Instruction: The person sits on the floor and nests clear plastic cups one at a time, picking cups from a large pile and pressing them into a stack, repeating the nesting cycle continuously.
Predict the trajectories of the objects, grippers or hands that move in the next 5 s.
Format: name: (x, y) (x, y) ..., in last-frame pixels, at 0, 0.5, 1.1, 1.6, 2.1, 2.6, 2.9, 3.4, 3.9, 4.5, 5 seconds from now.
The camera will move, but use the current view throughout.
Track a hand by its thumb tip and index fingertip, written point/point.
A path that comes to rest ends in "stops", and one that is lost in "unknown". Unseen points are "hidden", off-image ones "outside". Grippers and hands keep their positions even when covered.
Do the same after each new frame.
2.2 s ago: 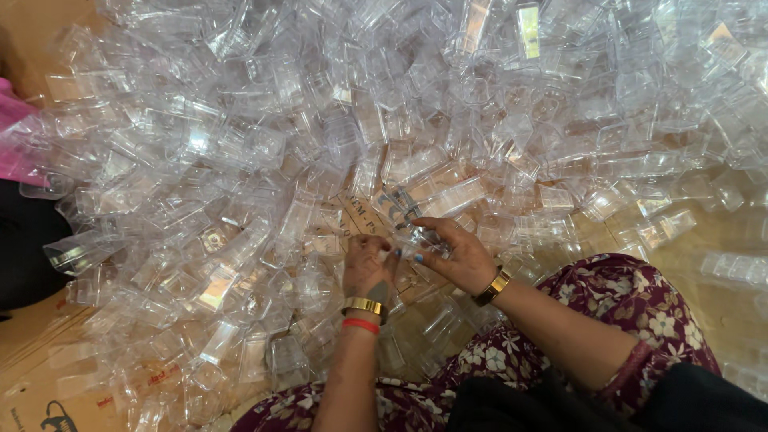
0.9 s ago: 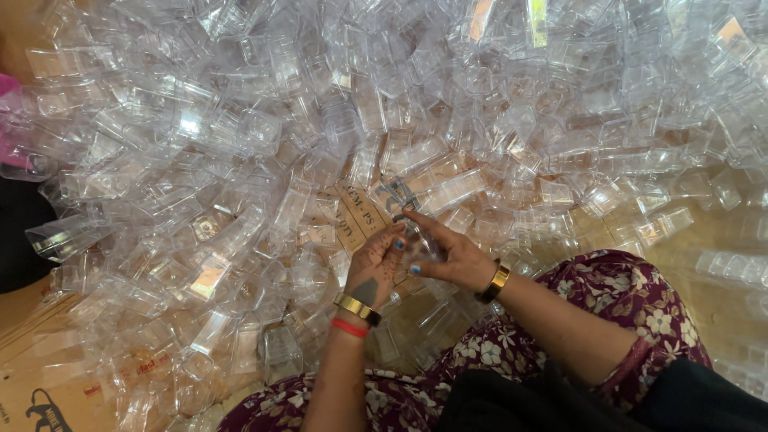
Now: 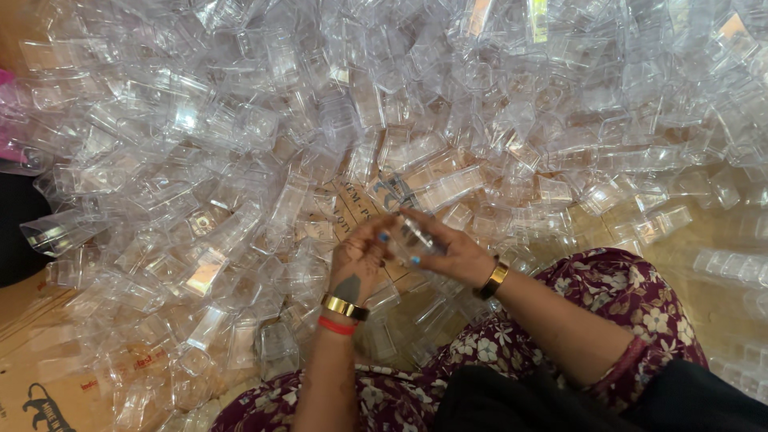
stack of clear plastic cups: (415, 239) (458, 247) (435, 259) (439, 254) (451, 229) (448, 215) (448, 207) (449, 205) (447, 204) (440, 231) (447, 223)
clear plastic cup: hidden (344, 298) (367, 217) hidden hidden hidden hidden hidden hidden hidden hidden
left hand: (383, 232)/(388, 219) (395, 272)/(384, 267) (351, 228)/(349, 222) (409, 254)/(371, 207) (453, 273)/(405, 207) (450, 261)/(414, 211) (428, 250)/(407, 212) (430, 246)/(402, 210) (432, 245)/(403, 211) (448, 267)/(419, 205) (452, 276)/(429, 214)
right hand: (413, 260)/(406, 209) (490, 191)/(436, 188) (423, 242)/(409, 208) (453, 225)/(420, 194) (484, 190)/(448, 162) (511, 173)/(467, 155) (507, 178)/(457, 164) (505, 184)/(455, 160) (502, 175)/(449, 161) (461, 201)/(443, 167) (476, 185)/(467, 164)

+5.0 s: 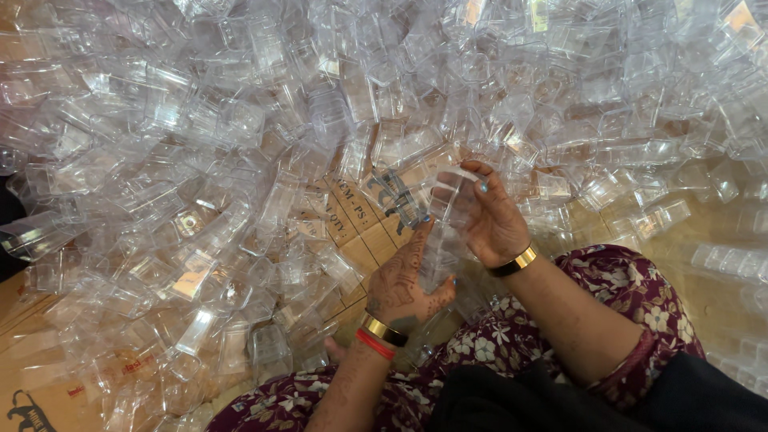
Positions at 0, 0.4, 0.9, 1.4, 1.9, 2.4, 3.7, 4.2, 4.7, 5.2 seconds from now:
stack of clear plastic cups: (445, 228) (441, 231) (441, 243) (406, 232) (441, 305) outside hidden hidden hidden hidden
stack of clear plastic cups: hidden hidden hidden hidden hidden hidden hidden (492, 311) (454, 304) (461, 292)
clear plastic cup: hidden hidden hidden hidden hidden hidden hidden (331, 296) (405, 257) hidden
left hand: (451, 283)/(427, 219) (452, 280)/(422, 213) (453, 285)/(420, 215) (428, 260)/(369, 208) (400, 295)/(394, 234) (389, 314)/(370, 274) (469, 333)/(466, 307) (367, 317)/(349, 292) (378, 260)/(377, 241) (402, 256)/(387, 228)
right hand: (476, 189)/(466, 165) (469, 196)/(457, 171) (441, 232)/(448, 187) (418, 268)/(412, 196) (431, 308)/(427, 233) (674, 398)/(641, 341) (632, 309)/(645, 267) (484, 289)/(469, 267) (462, 311)/(451, 260) (458, 289)/(451, 235)

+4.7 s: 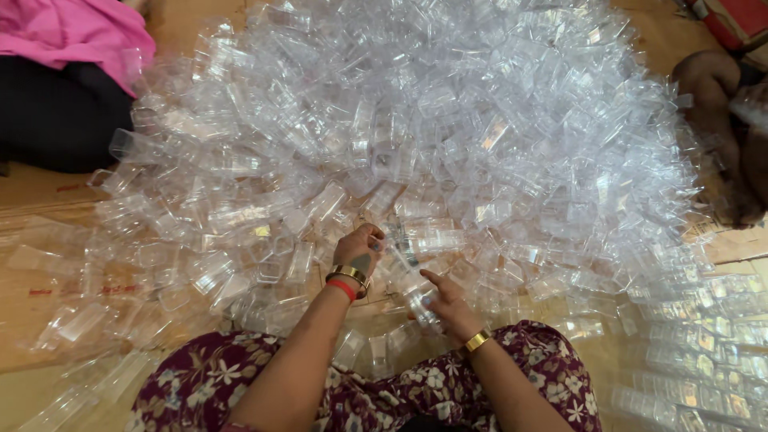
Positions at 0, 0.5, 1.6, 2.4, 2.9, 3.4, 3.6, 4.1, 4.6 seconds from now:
stack of clear plastic cups: (420, 300) (429, 287) (429, 303) (448, 280) (447, 283) (448, 282) (447, 281) (448, 288) (447, 288)
left hand: (374, 254)/(378, 241) (392, 257)/(389, 235) (394, 263)/(400, 259) (429, 246)/(428, 229) (426, 247)/(430, 234) (428, 246)/(427, 226) (429, 243)/(425, 232) (436, 247)/(428, 240) (420, 237)/(424, 218)
right hand: (426, 300)/(427, 271) (431, 276)/(433, 249) (419, 299)/(419, 256) (463, 260)/(447, 251) (461, 257)/(441, 254) (464, 259)/(442, 262) (463, 259)/(443, 261) stops

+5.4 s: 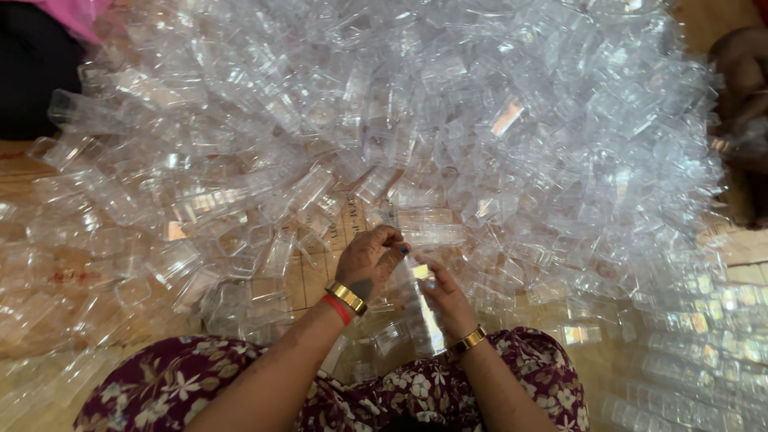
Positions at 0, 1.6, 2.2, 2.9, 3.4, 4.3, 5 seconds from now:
stack of clear plastic cups: (422, 310) hidden (399, 289) (388, 274) (394, 274) (395, 276) (405, 293)
left hand: (405, 250)/(399, 242) (417, 233)/(413, 224) (384, 244)/(382, 238) (377, 259)/(384, 244) (384, 257)/(388, 247) (388, 260)/(390, 248) (345, 206)/(338, 192)
right hand: (424, 285)/(421, 260) (404, 256)/(416, 224) (389, 289)/(399, 254) (380, 288)/(391, 254) (384, 280)/(397, 250) (386, 279)/(396, 250) (426, 257)/(399, 246)

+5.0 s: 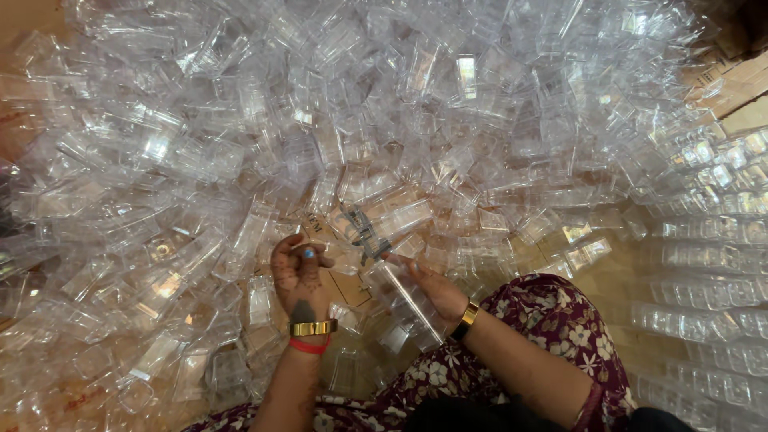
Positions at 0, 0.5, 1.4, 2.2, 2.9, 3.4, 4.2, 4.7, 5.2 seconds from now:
stack of clear plastic cups: (407, 305) (408, 305) (419, 308) (589, 428) (680, 407) (681, 429) outside stops
stack of clear plastic cups: hidden hidden hidden hidden hidden hidden hidden (408, 292) (378, 343)
clear plastic cup: (334, 252) (361, 260) hidden hidden hidden hidden hidden hidden hidden
left hand: (309, 250)/(298, 236) (333, 250)/(331, 238) (351, 262)/(352, 254) (355, 361)/(354, 302) (360, 376)/(351, 310) (364, 340)/(350, 298) (305, 319)/(325, 315) (362, 334)/(354, 321) (351, 336)/(358, 336)
right hand: (413, 263)/(385, 256) (411, 274)/(380, 260) (429, 261)/(399, 253) (594, 333)/(605, 295) (560, 344)/(581, 329) (577, 332)/(581, 328) (373, 404)/(378, 337) (417, 299)/(426, 270) (386, 378)/(384, 316)

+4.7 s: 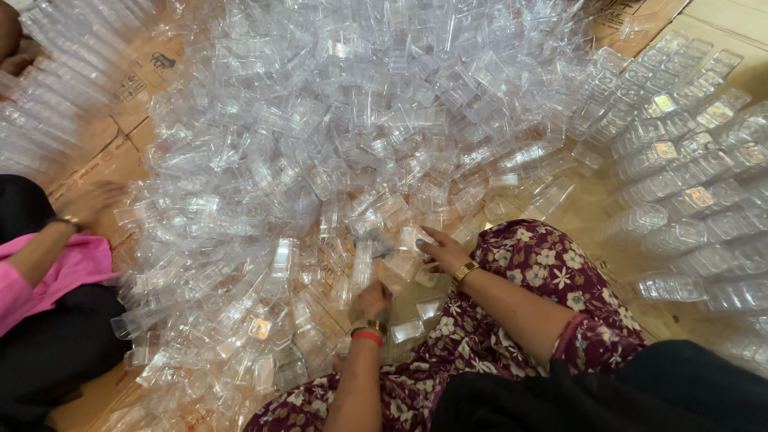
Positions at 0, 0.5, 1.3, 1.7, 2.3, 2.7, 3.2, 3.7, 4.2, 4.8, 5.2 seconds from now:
stack of clear plastic cups: (410, 244) (396, 285) (416, 253) (410, 282) (458, 239) (420, 277) (448, 261) (409, 299) (433, 274) (412, 247) (387, 233)
clear plastic cup: hidden (362, 260) (361, 264) (399, 279) hidden hidden hidden hidden hidden hidden hidden
clear plastic cup: hidden hidden hidden hidden (435, 286) (410, 276) hidden hidden hidden hidden hidden
clear plastic cup: hidden hidden hidden hidden hidden hidden (439, 303) (400, 298) hidden hidden hidden
left hand: (389, 292)/(381, 286) (375, 286)/(380, 285) (370, 261)/(362, 259) (389, 271)/(398, 282) (432, 291)/(428, 281) (404, 272)/(409, 265) (437, 307)/(425, 293) (381, 289)/(387, 277) (376, 269)/(379, 252) (403, 256)/(364, 221) (407, 257)/(365, 221)
right hand: (416, 243)/(421, 225) (408, 305)/(394, 263) (412, 267)/(414, 232) (409, 302)/(398, 254) (452, 220)/(453, 214) (423, 292)/(412, 249) (439, 232)/(441, 218) (421, 316)/(400, 268) (440, 238)/(401, 241) (413, 225)/(403, 214) (410, 208)/(393, 207)

